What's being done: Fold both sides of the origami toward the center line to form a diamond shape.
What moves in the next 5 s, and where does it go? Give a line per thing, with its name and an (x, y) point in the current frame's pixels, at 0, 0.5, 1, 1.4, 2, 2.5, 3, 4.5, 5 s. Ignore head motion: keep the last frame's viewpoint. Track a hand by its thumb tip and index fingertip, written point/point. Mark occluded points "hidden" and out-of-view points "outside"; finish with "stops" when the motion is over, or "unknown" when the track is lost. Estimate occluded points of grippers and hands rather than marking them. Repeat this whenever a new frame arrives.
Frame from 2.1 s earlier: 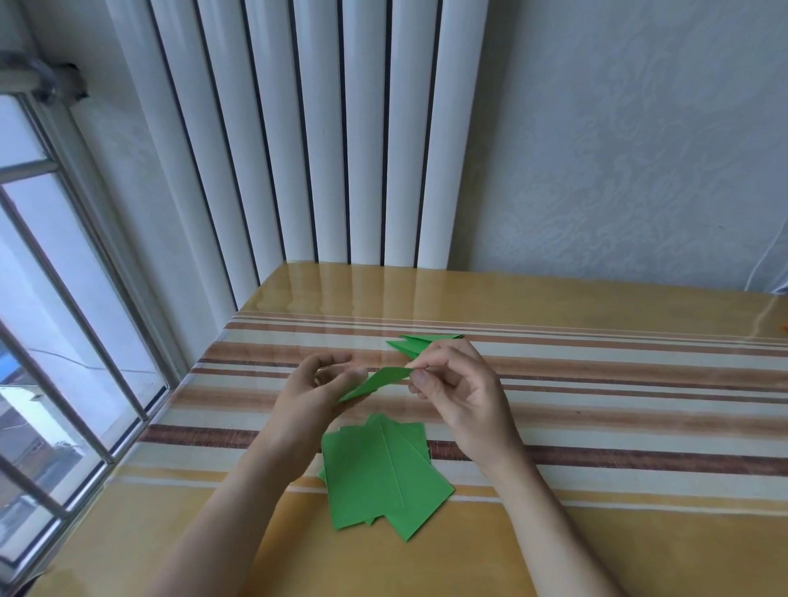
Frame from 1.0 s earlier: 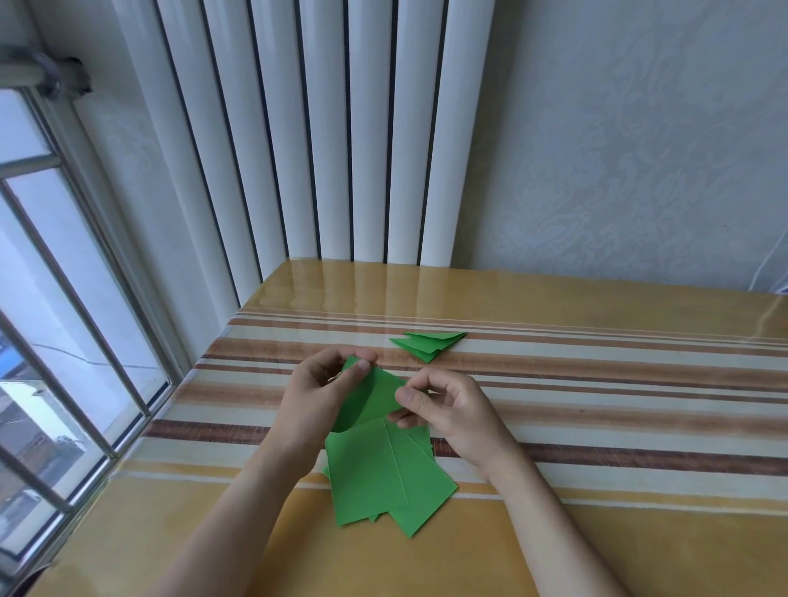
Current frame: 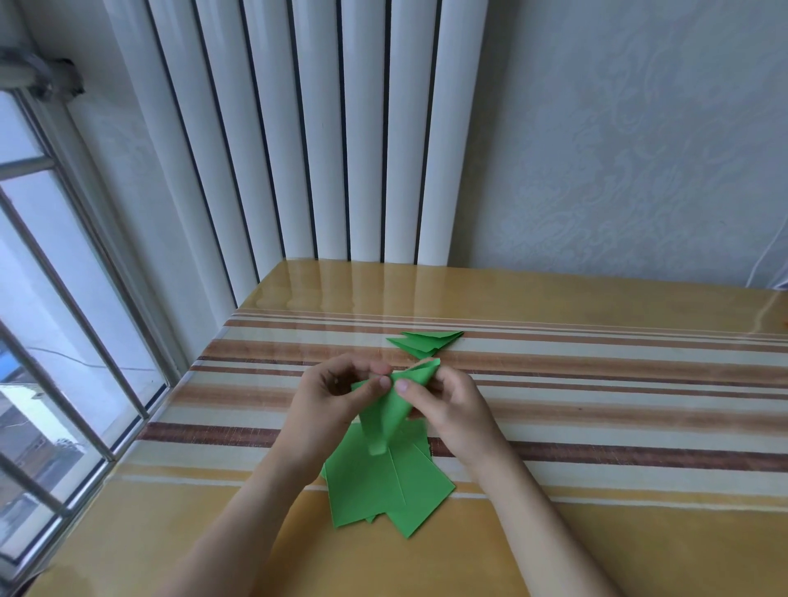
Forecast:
green origami paper: (389, 409) (406, 411) (413, 414) (399, 428) (391, 414) (388, 419) stops
left hand: (385, 383)/(386, 374) (384, 390)/(391, 380) (393, 401)/(394, 387) (390, 382)/(389, 386) (377, 371)/(380, 375) (372, 367)/(375, 370) stops
right hand: (397, 381)/(396, 381) (405, 377)/(402, 381) (404, 374)/(402, 383) (379, 401)/(376, 403) (378, 405)/(375, 407) (373, 409)/(374, 415) stops

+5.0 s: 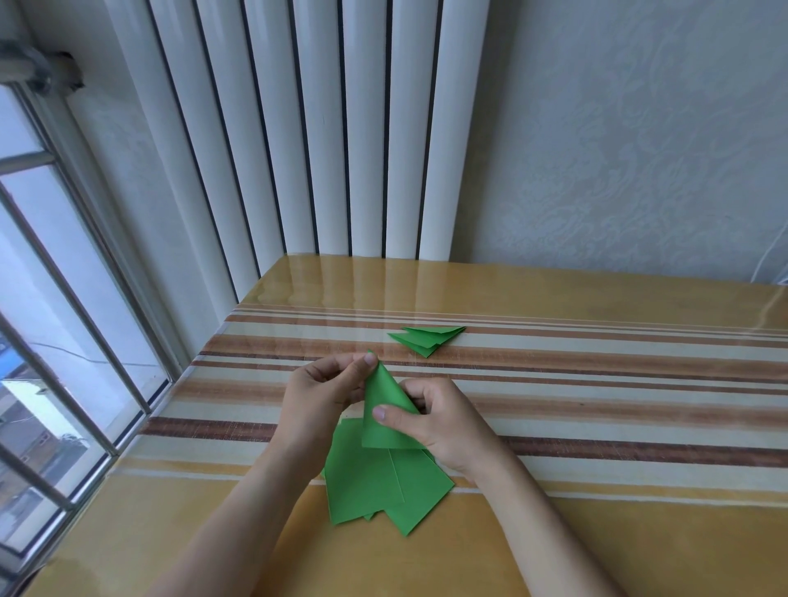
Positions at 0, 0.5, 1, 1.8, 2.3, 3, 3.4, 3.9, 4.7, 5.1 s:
green origami paper: (388, 414) (384, 417) (408, 393) (412, 407) (405, 398) (407, 377) (402, 379) (389, 370) (401, 422) (405, 440)
left hand: (373, 361)/(377, 365) (363, 355)/(366, 365) (390, 380)/(394, 386) (392, 388)/(396, 396) (383, 379)/(387, 389) (384, 380)/(389, 380) (376, 379)/(382, 384) (363, 374)/(367, 382) (386, 386)/(384, 400) (388, 379)/(384, 393)
right hand: (373, 406)/(377, 413) (368, 411)/(381, 421) (396, 384)/(392, 383) (414, 367)/(410, 372) (408, 374)/(407, 381) (415, 370)/(417, 378) (410, 371)/(410, 382) (414, 377)/(410, 381) (395, 391)/(395, 401) (393, 388)/(391, 401)

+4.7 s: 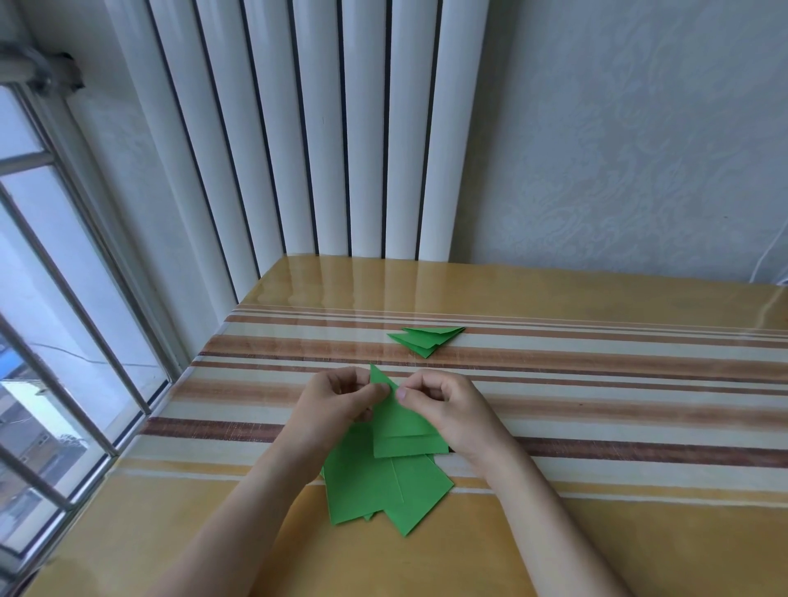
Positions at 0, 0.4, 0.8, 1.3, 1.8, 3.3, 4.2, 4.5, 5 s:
green origami paper: (400, 422) (404, 441) (386, 410) (402, 396) (409, 367) (400, 389) (397, 398) (391, 404) (400, 423)
left hand: (386, 387)/(383, 400) (388, 379)/(383, 394) (358, 358)/(357, 369) (376, 375)/(374, 385) (387, 389)/(382, 394) (368, 374)/(370, 382) (352, 352)/(372, 371) (368, 368)/(365, 380) (380, 380)/(382, 380)
right hand: (394, 391)/(395, 402) (392, 389)/(391, 401) (396, 384)/(397, 399) (421, 367)/(418, 382) (408, 379)/(404, 373) (408, 380)/(400, 366) (413, 373)/(390, 360) (412, 385)/(385, 373) (397, 376)/(391, 387)

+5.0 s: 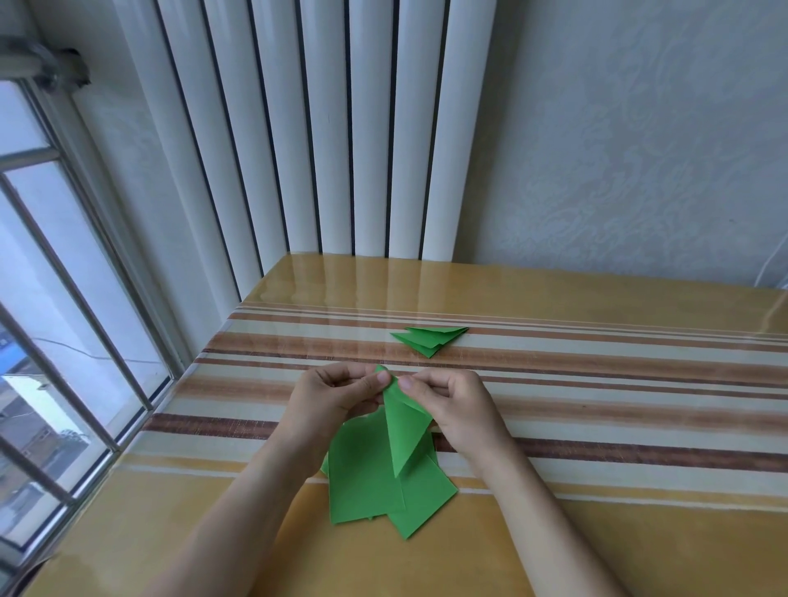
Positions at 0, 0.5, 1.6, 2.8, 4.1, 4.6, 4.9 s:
green origami paper: (404, 422) (405, 437) (395, 417) (402, 419) (396, 396) (398, 410) (392, 404)
left hand: (384, 379)/(385, 379) (386, 379)/(389, 388) (380, 369)/(380, 383) (389, 369)/(387, 377) (386, 390)/(384, 382) (384, 387)/(389, 388) (389, 366)/(384, 398)
right hand: (401, 375)/(394, 386) (395, 382)/(392, 389) (399, 384)/(397, 393) (397, 383)/(399, 389) (395, 384)/(402, 370) (410, 365)/(405, 378) (408, 378)/(411, 397)

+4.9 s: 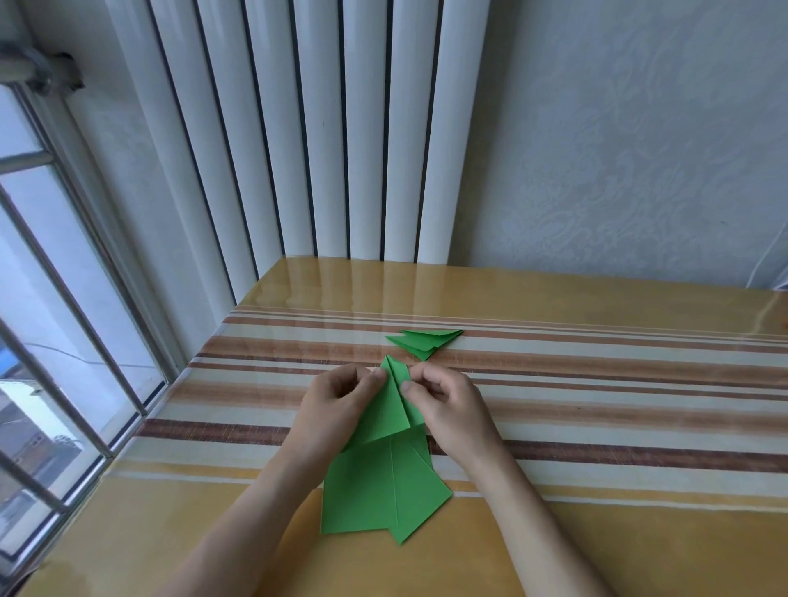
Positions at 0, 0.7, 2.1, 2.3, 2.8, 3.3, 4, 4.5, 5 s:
green origami paper: (387, 407) (396, 421) (397, 435) (400, 438) (413, 424) (408, 399) (408, 405) (407, 410) (406, 380)
left hand: (383, 369)/(378, 402) (412, 392)/(390, 387) (372, 387)/(377, 389) (376, 395)/(377, 390) (378, 395)/(387, 389) (373, 383)/(374, 378) (388, 392)/(389, 389) (387, 397)/(389, 400) (378, 383)/(381, 396)
right hand: (403, 382)/(405, 400) (408, 379)/(400, 385) (399, 387)/(380, 387) (396, 391)/(385, 383) (395, 392)/(395, 393) (403, 374)/(416, 382) (398, 378)/(414, 373) (408, 376)/(404, 386) (409, 377)/(408, 378)

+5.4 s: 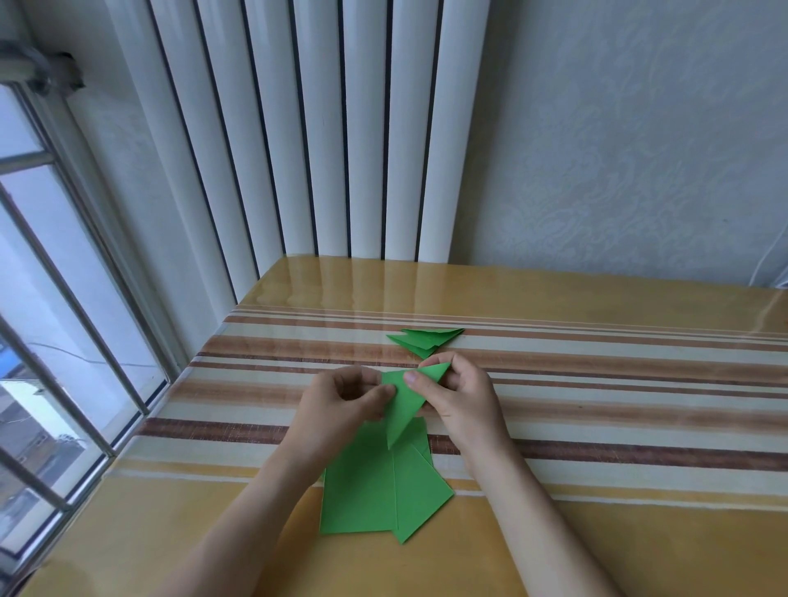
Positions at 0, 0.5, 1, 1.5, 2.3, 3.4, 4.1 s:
green origami paper: (404, 396) (404, 375) (406, 405) (387, 422) (371, 400) (363, 389) (359, 384)
left hand: (389, 390)/(391, 396) (376, 379)/(380, 388) (391, 394)/(394, 405) (377, 366)/(377, 393) (357, 355)/(357, 373) (393, 382)/(388, 397) (382, 372)/(378, 389)
right hand: (408, 377)/(422, 371) (405, 380)/(400, 378) (402, 378)/(403, 388) (381, 394)/(385, 403) (388, 388)/(391, 403) (396, 389)/(396, 398) (404, 383)/(401, 394)

